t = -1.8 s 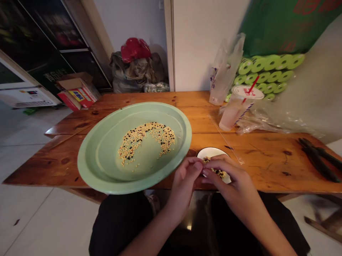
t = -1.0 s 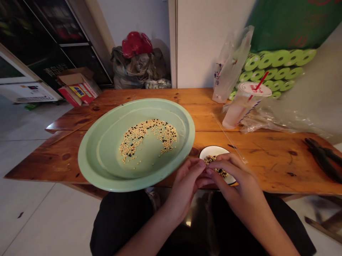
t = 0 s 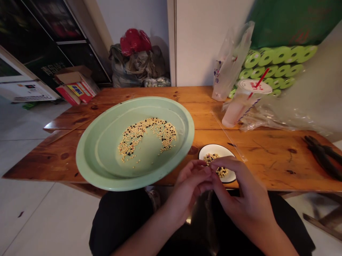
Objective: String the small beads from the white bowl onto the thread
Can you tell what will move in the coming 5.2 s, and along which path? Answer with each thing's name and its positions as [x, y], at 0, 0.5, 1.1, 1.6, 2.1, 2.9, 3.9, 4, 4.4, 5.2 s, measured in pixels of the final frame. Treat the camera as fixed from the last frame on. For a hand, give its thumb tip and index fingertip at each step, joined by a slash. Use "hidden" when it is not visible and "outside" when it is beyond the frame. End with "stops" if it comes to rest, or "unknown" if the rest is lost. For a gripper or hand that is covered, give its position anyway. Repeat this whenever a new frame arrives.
thin beading thread with needle tip: hidden hidden hidden hidden hidden hidden hidden hidden [215, 132] [217, 145]
left hand: [213, 170]/[206, 164] [216, 174]/[210, 166] [214, 188]/[213, 189] [164, 131]/[161, 132] unknown
right hand: [217, 172]/[212, 169] [217, 172]/[214, 164] [225, 162]/[225, 153] [223, 157]/[218, 157] [219, 157]/[214, 156] [225, 151]/[224, 143] [229, 156]/[223, 159] [225, 156]/[219, 159] [218, 132]/[209, 138] [217, 151]/[214, 160]

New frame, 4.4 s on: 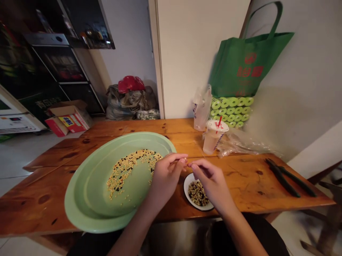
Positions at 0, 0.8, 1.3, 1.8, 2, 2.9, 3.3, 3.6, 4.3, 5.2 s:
thin beading thread with needle tip: [189, 164] [192, 175] [194, 182] hidden hidden [194, 184] [193, 185] [194, 185] hidden hidden
small yellow bead: hidden hidden [192, 182] [186, 175] [187, 177] [193, 184] [193, 185] [194, 185] [191, 188] hidden
left hand: [186, 159]/[190, 158] [187, 177]/[196, 175] [189, 182]/[198, 180] [188, 175]/[192, 176] [189, 176]/[194, 177] [193, 181]/[194, 171] [187, 176]/[187, 167] [187, 176]/[188, 168] [186, 187]/[193, 169] [190, 180]/[194, 181]
right hand: [191, 165]/[186, 169] [192, 180]/[189, 188] [194, 184]/[192, 191] [202, 185]/[196, 172] [202, 187]/[200, 173] [198, 188]/[196, 181] [197, 191]/[196, 182] [197, 189]/[195, 184] [196, 193]/[194, 189] [206, 172]/[206, 166]

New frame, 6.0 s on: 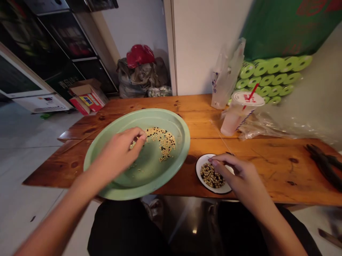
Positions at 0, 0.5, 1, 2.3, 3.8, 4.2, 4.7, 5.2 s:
thin beading thread with needle tip: hidden hidden hidden [217, 173] hidden hidden [206, 175] [203, 176]
right hand: [212, 162]/[208, 164] [212, 158]/[207, 163] [210, 158]/[206, 162] [217, 173]/[220, 185] [207, 177]/[208, 187] [206, 176]/[207, 188] [205, 175]/[202, 181] [203, 177]/[203, 187]

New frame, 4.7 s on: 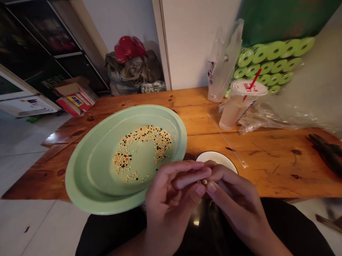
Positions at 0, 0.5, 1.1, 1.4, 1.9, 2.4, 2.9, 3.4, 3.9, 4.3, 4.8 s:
thin beading thread with needle tip: [207, 182] [203, 184] [202, 183] [202, 183] [201, 183] [197, 184] hidden hidden hidden hidden hidden
small yellow bead: [205, 182] [202, 184] [199, 187] [198, 188] [198, 183] [195, 184] [206, 169] hidden hidden hidden hidden
left hand: [204, 183]/[197, 169] [203, 185]/[190, 168] [203, 190]/[184, 157] [203, 196]/[188, 151] [189, 188]/[200, 187] [182, 186]/[193, 184] [199, 170]/[204, 167] [204, 167]/[206, 165] [200, 171]/[204, 172] [124, 144]/[128, 144] [133, 158]/[132, 156]
right hand: [206, 181]/[203, 192] [204, 184]/[204, 200] [204, 189]/[201, 203] [201, 189]/[194, 197] [199, 185]/[197, 192] [196, 188]/[196, 178] [205, 172]/[202, 171] [216, 168]/[205, 154] [210, 174]/[209, 182] [214, 162]/[213, 170] [209, 161]/[209, 168]

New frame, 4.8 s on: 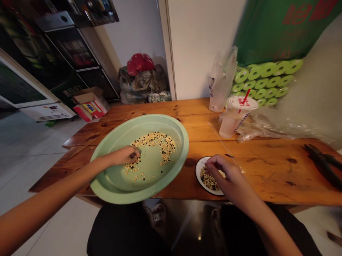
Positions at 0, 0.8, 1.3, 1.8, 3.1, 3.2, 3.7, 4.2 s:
thin beading thread with needle tip: hidden hidden hidden hidden [204, 184] [203, 185] [200, 174] [195, 172]
small yellow bead: hidden hidden hidden hidden [195, 184] [194, 185] [194, 177] [188, 174]
left hand: [140, 161]/[139, 159] [141, 161]/[143, 158] [142, 160]/[142, 157] [153, 162]/[150, 162] [192, 183]/[180, 180] [190, 184]/[180, 181] [184, 184]/[188, 174] [184, 174]/[186, 167]
right hand: [207, 164]/[207, 170] [206, 164]/[205, 170] [205, 164]/[205, 169] [201, 171]/[200, 175] [208, 187]/[210, 190] [206, 188]/[209, 191] [202, 174]/[204, 182] [196, 171]/[200, 176]

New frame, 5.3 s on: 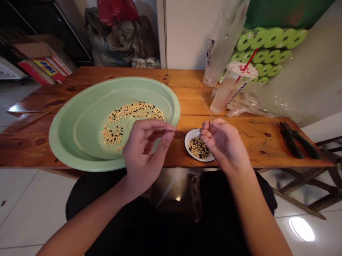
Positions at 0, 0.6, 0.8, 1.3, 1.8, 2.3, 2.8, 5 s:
left hand: [172, 135]/[167, 127] [179, 139]/[170, 131] [179, 140]/[169, 131] [178, 141]/[173, 133] [179, 149]/[180, 132] [176, 144]/[176, 129] [175, 145]/[185, 134] [234, 126]/[238, 126]
right hand: [210, 123]/[215, 128] [191, 142]/[195, 148] [191, 144]/[195, 148] [190, 144]/[192, 148] [188, 146]/[190, 149] [191, 144]/[195, 147] [188, 146]/[190, 148] [226, 136]/[229, 132]

